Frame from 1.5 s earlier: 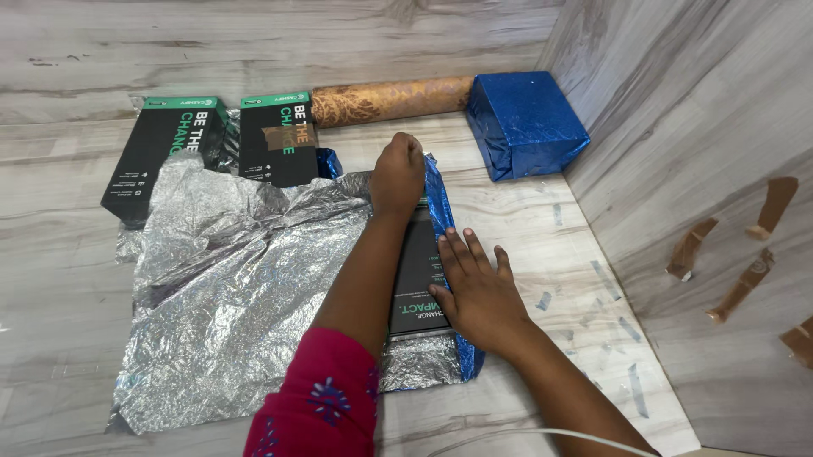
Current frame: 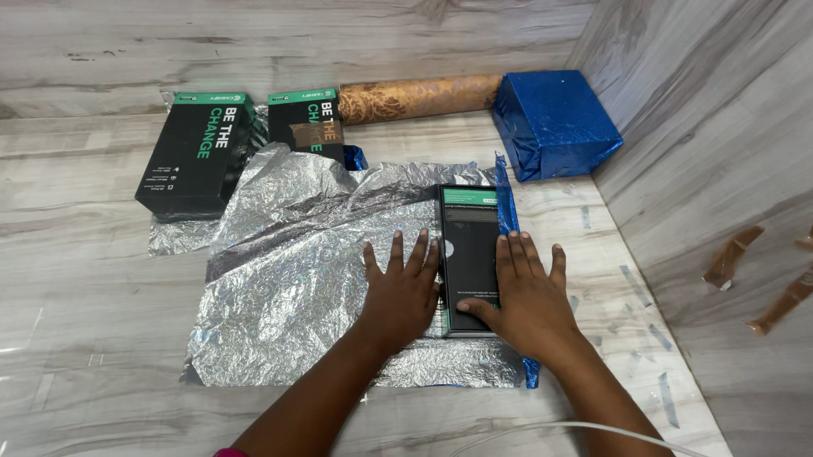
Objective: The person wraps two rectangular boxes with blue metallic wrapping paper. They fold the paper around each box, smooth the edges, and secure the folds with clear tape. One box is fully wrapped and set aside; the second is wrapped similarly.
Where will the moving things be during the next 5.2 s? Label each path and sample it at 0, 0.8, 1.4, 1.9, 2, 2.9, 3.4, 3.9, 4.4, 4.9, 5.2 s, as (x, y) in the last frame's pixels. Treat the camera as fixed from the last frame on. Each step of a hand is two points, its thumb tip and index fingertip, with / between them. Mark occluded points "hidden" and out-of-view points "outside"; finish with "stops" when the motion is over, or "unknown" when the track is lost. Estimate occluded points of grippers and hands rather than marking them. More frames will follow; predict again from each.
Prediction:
slim black and green box: (473, 260) (474, 256) (476, 253) (474, 249) (474, 251) (463, 247) (428, 256) stops
blue and silver wrapping paper sheet: (358, 273) (360, 267) (366, 268) (362, 261) (366, 265) (351, 290) (293, 307) (411, 265) (505, 242) (312, 286) (336, 264)
left hand: (437, 285)/(433, 243) (441, 287)/(431, 241) (386, 296)/(361, 251) (269, 291)/(193, 269) (263, 286)/(187, 263) (205, 283)/(196, 295) (157, 248)/(148, 247) (502, 130)/(503, 62) (656, 279)/(659, 201) (341, 253)/(346, 249) (361, 240)/(366, 236)
right hand: (459, 303)/(506, 238) (442, 292)/(496, 235) (445, 292)/(497, 237) (447, 287)/(498, 237) (446, 287)/(495, 237) (442, 287)/(484, 233) (402, 289)/(445, 239) (405, 288)/(439, 243) (419, 278)/(424, 249) (414, 269)/(445, 235) (414, 269)/(444, 237)

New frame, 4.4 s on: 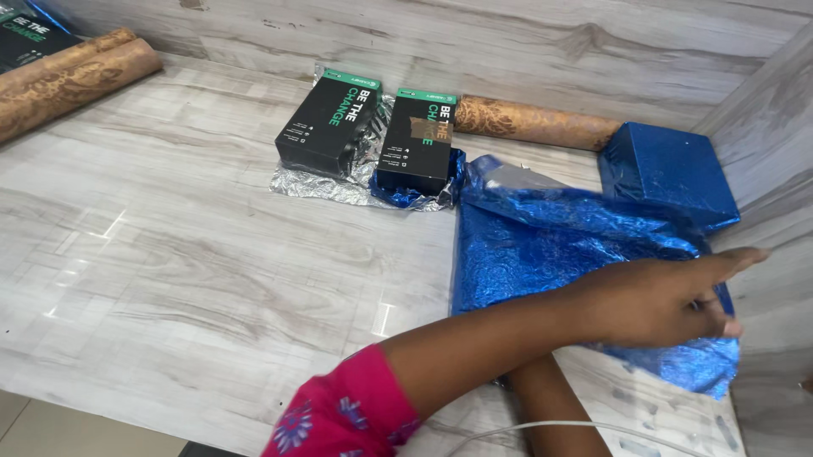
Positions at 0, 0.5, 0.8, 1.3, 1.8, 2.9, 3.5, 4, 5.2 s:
blue and silver wrapping paper sheet: (578, 254) (386, 249) (410, 238) (413, 236) (400, 237) (422, 240) (485, 219) (501, 224) (510, 252)
left hand: (728, 323)/(752, 252) (418, 229)/(424, 227) (438, 224)/(444, 222) (448, 229)/(454, 225) (438, 221)/(445, 215) (467, 227)/(472, 217) (522, 220)/(528, 207) (530, 220)/(535, 205) (544, 249)/(554, 226)
right hand: (481, 271)/(492, 249) (479, 262)/(517, 241) (479, 262)/(515, 242) (479, 260)/(517, 239) (479, 258)/(517, 239) (481, 266)/(516, 239) (478, 269)/(513, 234) (485, 279)/(505, 251) (484, 373)/(481, 358)

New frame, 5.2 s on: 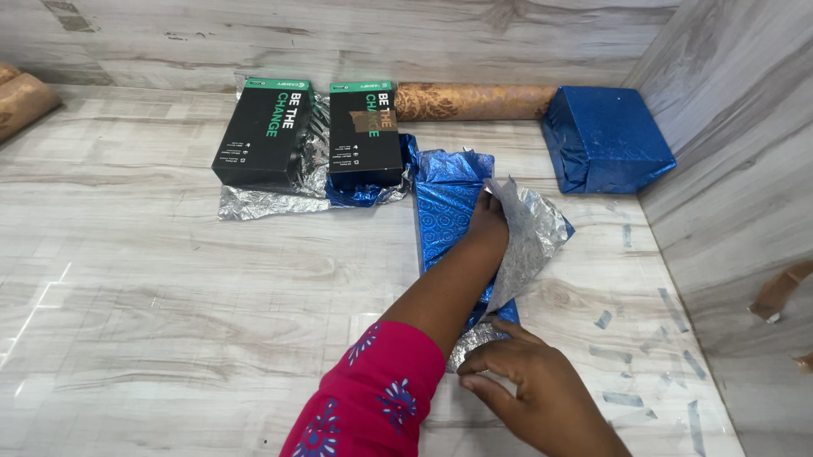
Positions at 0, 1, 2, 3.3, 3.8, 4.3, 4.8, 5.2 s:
blue and silver wrapping paper sheet: (473, 241) (481, 242) (506, 235) (476, 252) (482, 248) (481, 239) (485, 236) (486, 244)
left hand: (505, 232)/(510, 207) (517, 232)/(521, 197) (559, 252)/(524, 210) (419, 229)/(422, 225) (456, 274)/(452, 232) (506, 338)/(494, 256) (504, 313)/(500, 240) (500, 298)/(478, 234)
right hand: (465, 387)/(460, 370) (452, 365)/(446, 349) (474, 359)/(476, 310) (504, 341)/(509, 241) (509, 340)/(510, 237) (506, 341)/(510, 241) (485, 332)/(516, 236) (483, 308)/(517, 233)

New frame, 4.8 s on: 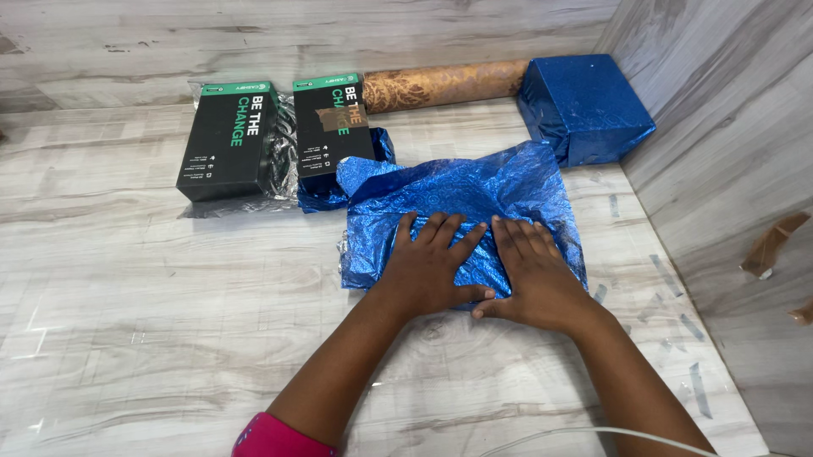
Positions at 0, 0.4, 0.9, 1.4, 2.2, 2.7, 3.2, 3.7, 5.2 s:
blue and silver wrapping paper sheet: (465, 222) (467, 231) (462, 236) (464, 237) (470, 275) (471, 286) (475, 292) (457, 272) (450, 274)
left hand: (490, 298)/(480, 225) (486, 283)/(458, 221) (487, 272)/(448, 233) (482, 257)/(453, 223) (471, 314)/(452, 268) (470, 318)/(450, 255) (473, 341)/(451, 276) (450, 318)/(451, 294) (464, 305)/(448, 239)
right hand: (474, 318)/(496, 218) (470, 295)/(496, 216) (487, 319)/(489, 213) (494, 323)/(489, 217) (482, 353)/(502, 281) (481, 353)/(502, 281) (491, 351)/(510, 298) (502, 320)/(501, 285) (459, 277)/(483, 226)

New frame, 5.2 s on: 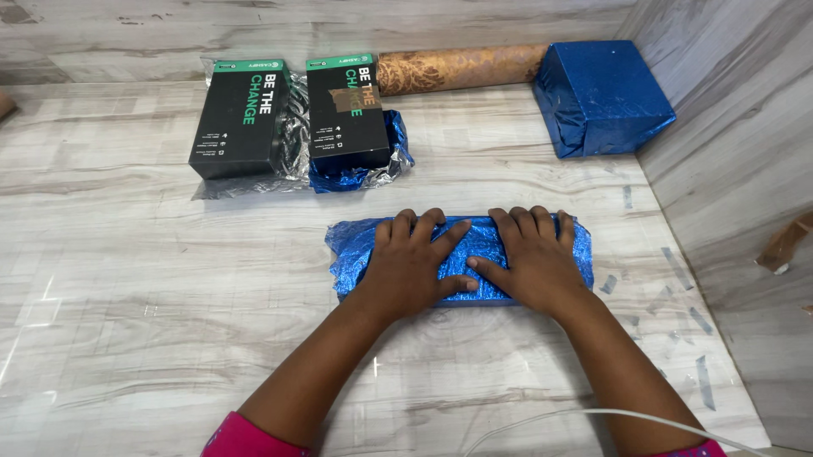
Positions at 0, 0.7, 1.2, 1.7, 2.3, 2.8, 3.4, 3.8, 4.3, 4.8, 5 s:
blue and silver wrapping paper sheet: (462, 260) (459, 265) (457, 259) (454, 268) (466, 296) (461, 297) stops
left hand: (477, 291)/(461, 224) (452, 225)/(422, 228) (452, 217)/(421, 220) (455, 209)/(425, 214) (464, 281)/(421, 301) (456, 338)/(433, 313) (445, 313)/(422, 315) (442, 305)/(419, 297) (391, 330)/(362, 302) (380, 316)/(376, 304) (374, 312)/(366, 308)
right hand: (471, 264)/(497, 213) (478, 228)/(500, 224) (479, 290)/(485, 204) (491, 321)/(477, 212) (490, 325)/(508, 254) (502, 310)/(508, 294) (515, 302)/(514, 304) (514, 298)/(517, 303) stops

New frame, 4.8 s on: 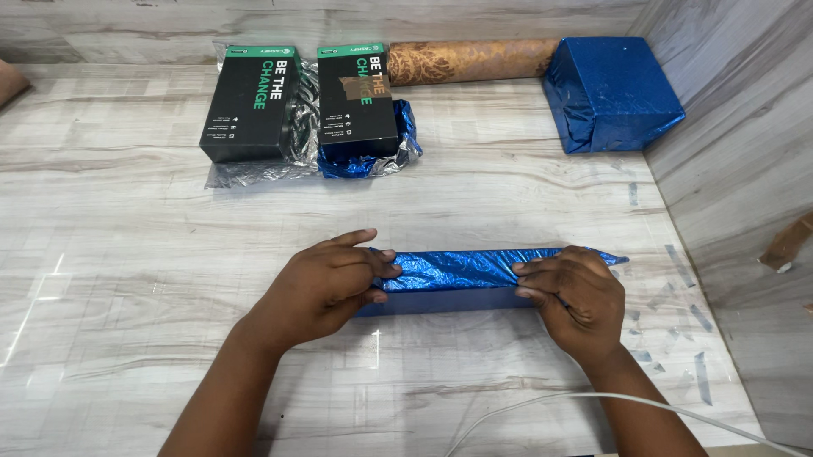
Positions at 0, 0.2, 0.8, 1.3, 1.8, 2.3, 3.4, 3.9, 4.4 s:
blue and silver wrapping paper sheet: (470, 279) (468, 281) (463, 277) (470, 274) (469, 270) (464, 256) (449, 197) stops
left hand: (390, 299)/(386, 287) (383, 295)/(375, 291) (348, 243)/(332, 230) (486, 300)/(461, 243) (480, 296)/(453, 244) (474, 283)/(445, 230) (457, 210)/(427, 179) stops
right hand: (518, 286)/(524, 293) (518, 285)/(523, 291) (513, 282)/(522, 284) (518, 284)/(524, 285) (539, 287)/(538, 277) (565, 265)/(560, 250) (663, 303)/(661, 293) (640, 312)/(648, 316) (635, 310)/(638, 313)

